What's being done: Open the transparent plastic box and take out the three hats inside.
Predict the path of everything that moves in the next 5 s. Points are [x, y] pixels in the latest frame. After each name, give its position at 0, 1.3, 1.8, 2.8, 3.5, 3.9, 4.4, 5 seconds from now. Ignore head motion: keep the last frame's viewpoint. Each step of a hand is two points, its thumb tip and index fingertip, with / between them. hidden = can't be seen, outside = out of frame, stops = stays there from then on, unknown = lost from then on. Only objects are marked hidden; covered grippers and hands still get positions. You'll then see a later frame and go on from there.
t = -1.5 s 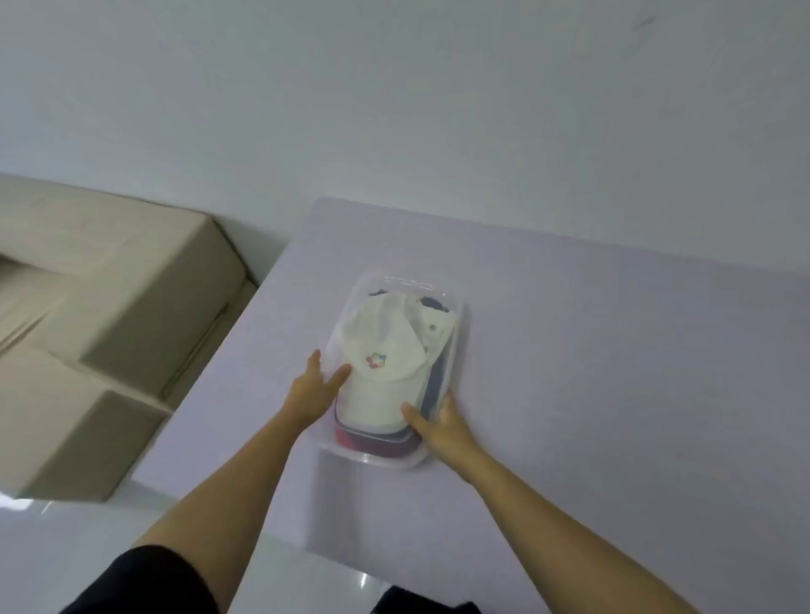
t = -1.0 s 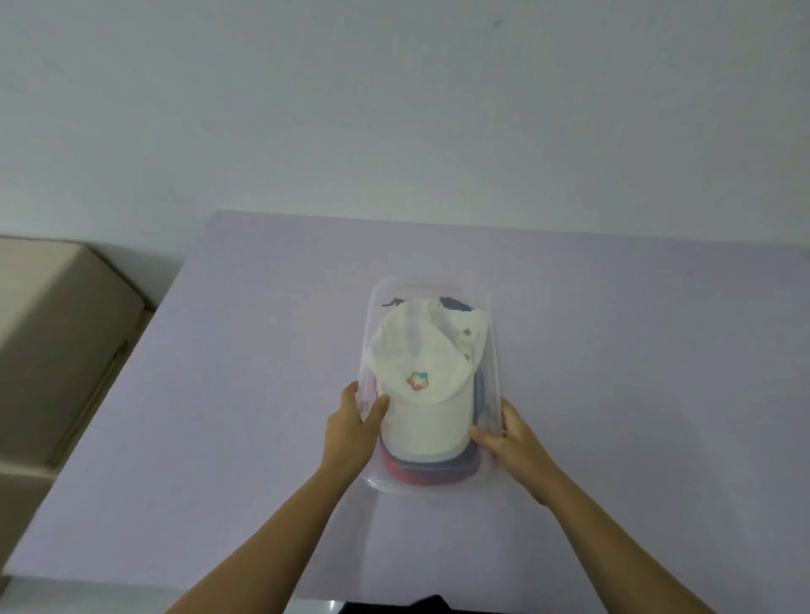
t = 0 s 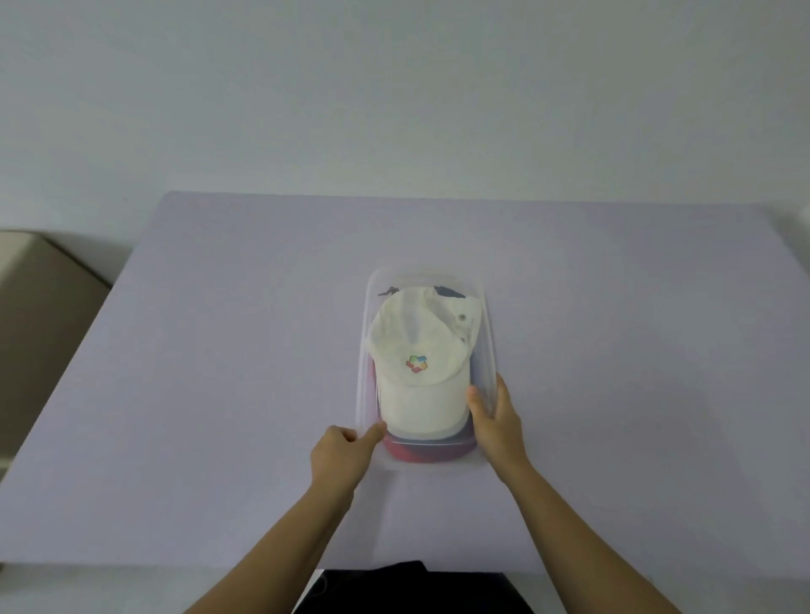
transparent plastic lid: [427, 357] [284, 337] [308, 370] stops
white cap with colorful logo: [421, 361] [423, 357] [423, 357] [421, 361] [434, 311] [537, 265] stops
left hand: [381, 420]/[352, 447] [203, 397]/[205, 384] [261, 426]/[245, 424] [369, 373]/[356, 357] stops
right hand: [470, 386]/[496, 372] [486, 419]/[497, 370] [486, 423]/[497, 369] [432, 403]/[468, 411] [477, 336]/[471, 323] [570, 288]/[561, 285] [549, 293]/[562, 297] [444, 311]/[444, 306]

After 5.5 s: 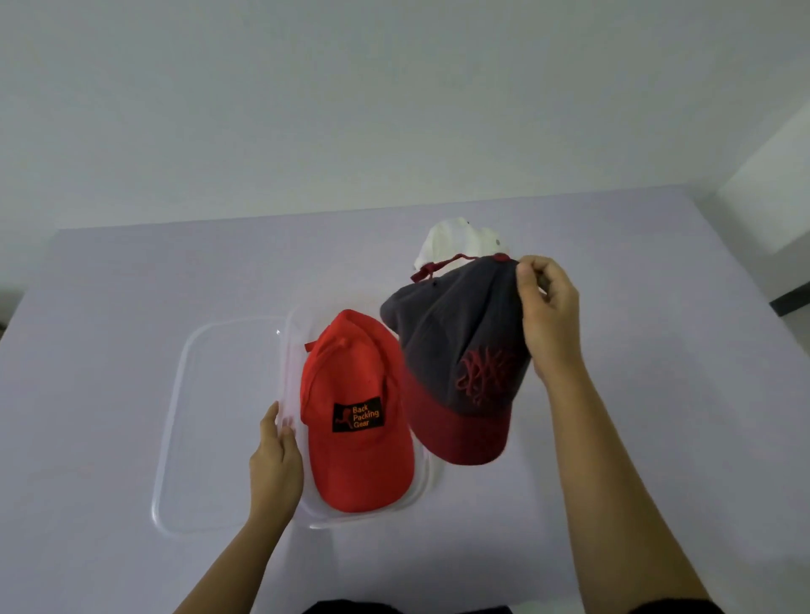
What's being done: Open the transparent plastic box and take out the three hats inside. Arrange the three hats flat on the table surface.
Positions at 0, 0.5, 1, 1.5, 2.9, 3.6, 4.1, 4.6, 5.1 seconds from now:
dark gray cap with maroon brim: [461, 358] [489, 415] [499, 414] [499, 414] [499, 414] [522, 438] [525, 431] [514, 423] [502, 410]
red cap with black patch: [356, 413] [356, 413] [358, 414] [361, 394] [607, 324] [601, 328] stops
left hand: [285, 423]/[276, 404] [288, 423]/[278, 404] [288, 424]/[279, 402] [321, 347]/[319, 350] [564, 308]/[551, 282] [533, 390]/[518, 400] [508, 360]/[501, 387] [514, 483]/[488, 416] [501, 496]/[488, 451]
right hand: [520, 263]/[510, 266] [520, 343]/[518, 341] [362, 366]/[376, 340] [385, 305]/[375, 311] [620, 350]/[638, 326] [562, 403]/[561, 408] [561, 392]/[553, 396] [580, 493]/[572, 424] [571, 506]/[563, 448]

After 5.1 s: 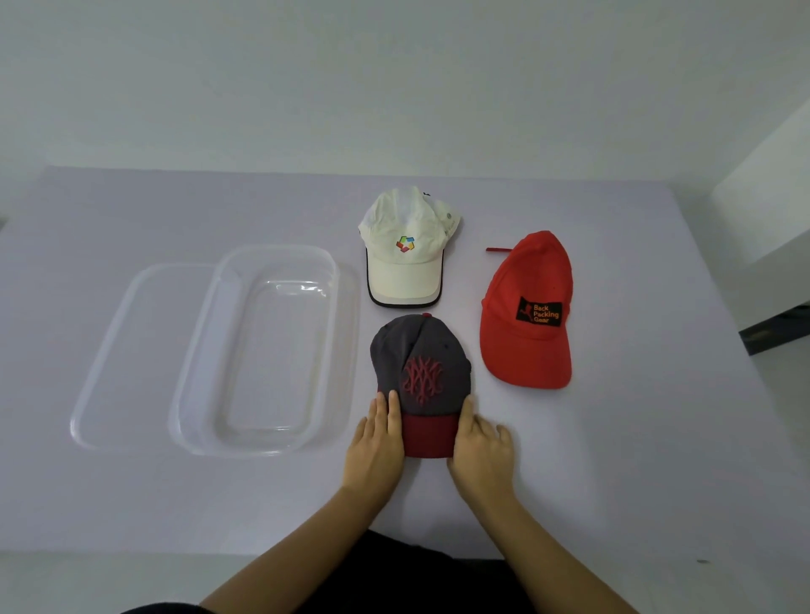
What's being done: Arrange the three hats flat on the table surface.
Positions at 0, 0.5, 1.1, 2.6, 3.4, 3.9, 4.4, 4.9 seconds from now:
dark gray cap with maroon brim: [423, 381] [420, 381] [416, 374] [419, 380] [409, 392] [413, 396] [422, 390] [428, 392]
left hand: [391, 456]/[390, 414] [396, 474]/[392, 412] [406, 425]/[396, 375] [398, 432]/[388, 377] [416, 331]/[407, 322] [425, 321]/[422, 326] [396, 320]/[411, 325] [371, 333]/[382, 339]
right hand: [460, 477]/[467, 423] [453, 469]/[459, 416] [437, 430]/[445, 372] [428, 433]/[450, 382] [441, 378]/[446, 363] [436, 378]/[435, 361] [448, 371]/[437, 352] [465, 360]/[464, 364]

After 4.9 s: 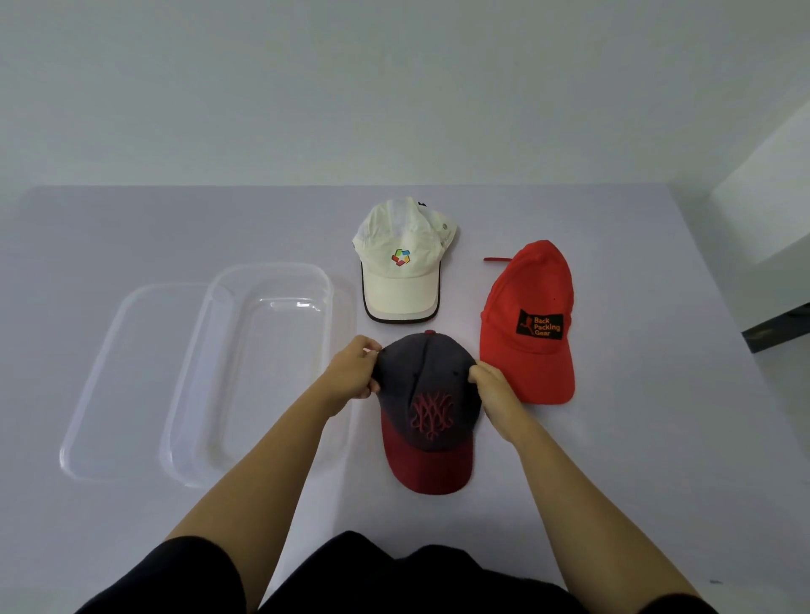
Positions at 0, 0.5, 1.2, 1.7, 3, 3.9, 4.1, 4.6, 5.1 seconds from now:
dark gray cap with maroon brim: [429, 411] [412, 414] [416, 417] [416, 420] [425, 418] stops
red cap with black patch: [529, 324] [529, 324] [529, 324] [529, 324] [566, 337] [555, 368] [554, 366] [557, 375] [547, 386]
left hand: [368, 353]/[380, 359] [377, 349]/[378, 367] [376, 380]/[373, 372] [366, 342]/[366, 337] [539, 306]/[538, 306] [553, 291]/[550, 314] [549, 291]/[539, 317] [511, 375]/[514, 325] [513, 410]/[503, 347]
right hand: [466, 378]/[465, 382] [464, 362]/[449, 374] [456, 362]/[457, 364] [467, 357]/[462, 342] [587, 307]/[580, 292] [584, 315]/[563, 317] [583, 312]/[569, 319] [598, 412]/[599, 364] [569, 478]/[581, 399]

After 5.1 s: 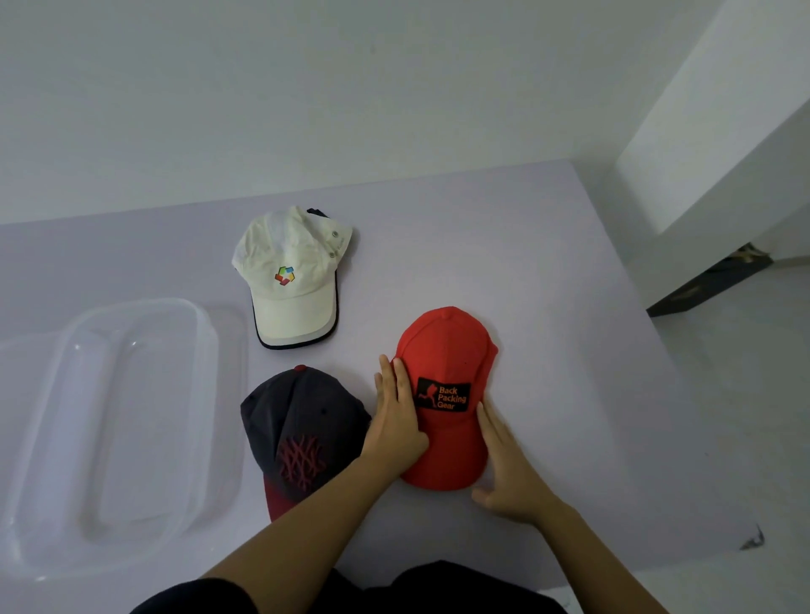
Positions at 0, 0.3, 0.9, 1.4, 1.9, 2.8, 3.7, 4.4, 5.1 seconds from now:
red cap with black patch: [443, 396] [443, 392] [443, 381] [445, 373] [449, 375] [443, 379] [444, 389] stops
left hand: [410, 427]/[395, 361] [423, 460]/[410, 387] [432, 457]/[408, 390] [428, 434]/[409, 381] [435, 434]/[401, 380] [446, 454]/[403, 387] [327, 370]/[300, 302] [281, 269]/[259, 227] [288, 236]/[277, 256]
right hand: [469, 491]/[479, 404] [470, 456]/[489, 400] [472, 439]/[483, 387] [452, 438]/[472, 390] [463, 443]/[477, 394] [457, 444]/[470, 389] [414, 359]/[418, 301] [290, 331]/[324, 281] [294, 269]/[326, 227]

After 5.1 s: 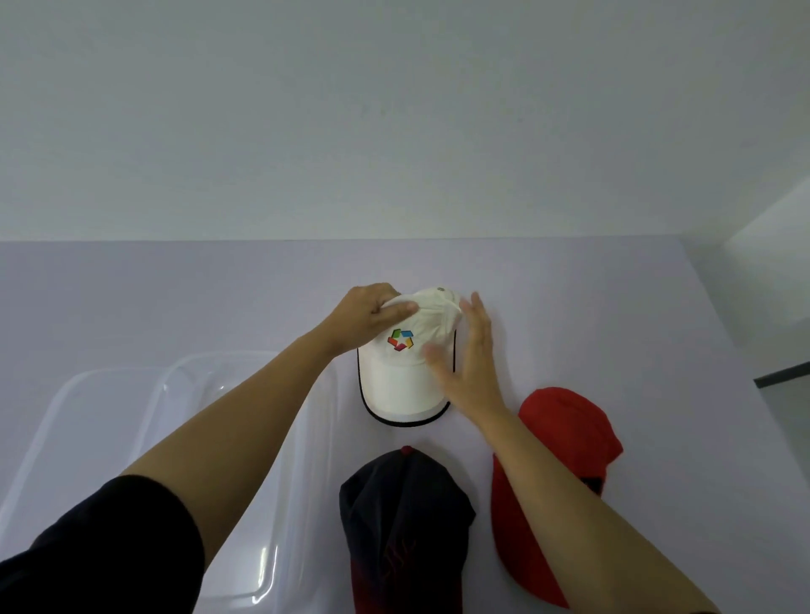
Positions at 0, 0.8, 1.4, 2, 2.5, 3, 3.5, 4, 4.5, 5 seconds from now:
white cap with colorful logo: [405, 351] [438, 321] [426, 324] [421, 340] [406, 346] [403, 354] [395, 349] [426, 313] [393, 311] [422, 309]
left hand: [415, 304]/[396, 321] [403, 302]/[430, 319] [387, 312]/[394, 316] [385, 301]/[383, 320] [398, 284]/[400, 316] [416, 312]/[397, 325] [426, 284]/[403, 310] [374, 306]/[388, 332] [357, 321]/[377, 333] [386, 328]/[359, 303]
right hand: [423, 344]/[456, 298] [505, 281]/[484, 308] [468, 330]/[444, 345] [469, 338]/[454, 355] [442, 338]/[430, 343] [438, 346]/[441, 358] [431, 348]/[433, 340] [457, 326]/[450, 324] [427, 394]/[449, 319] [442, 371]/[461, 317]

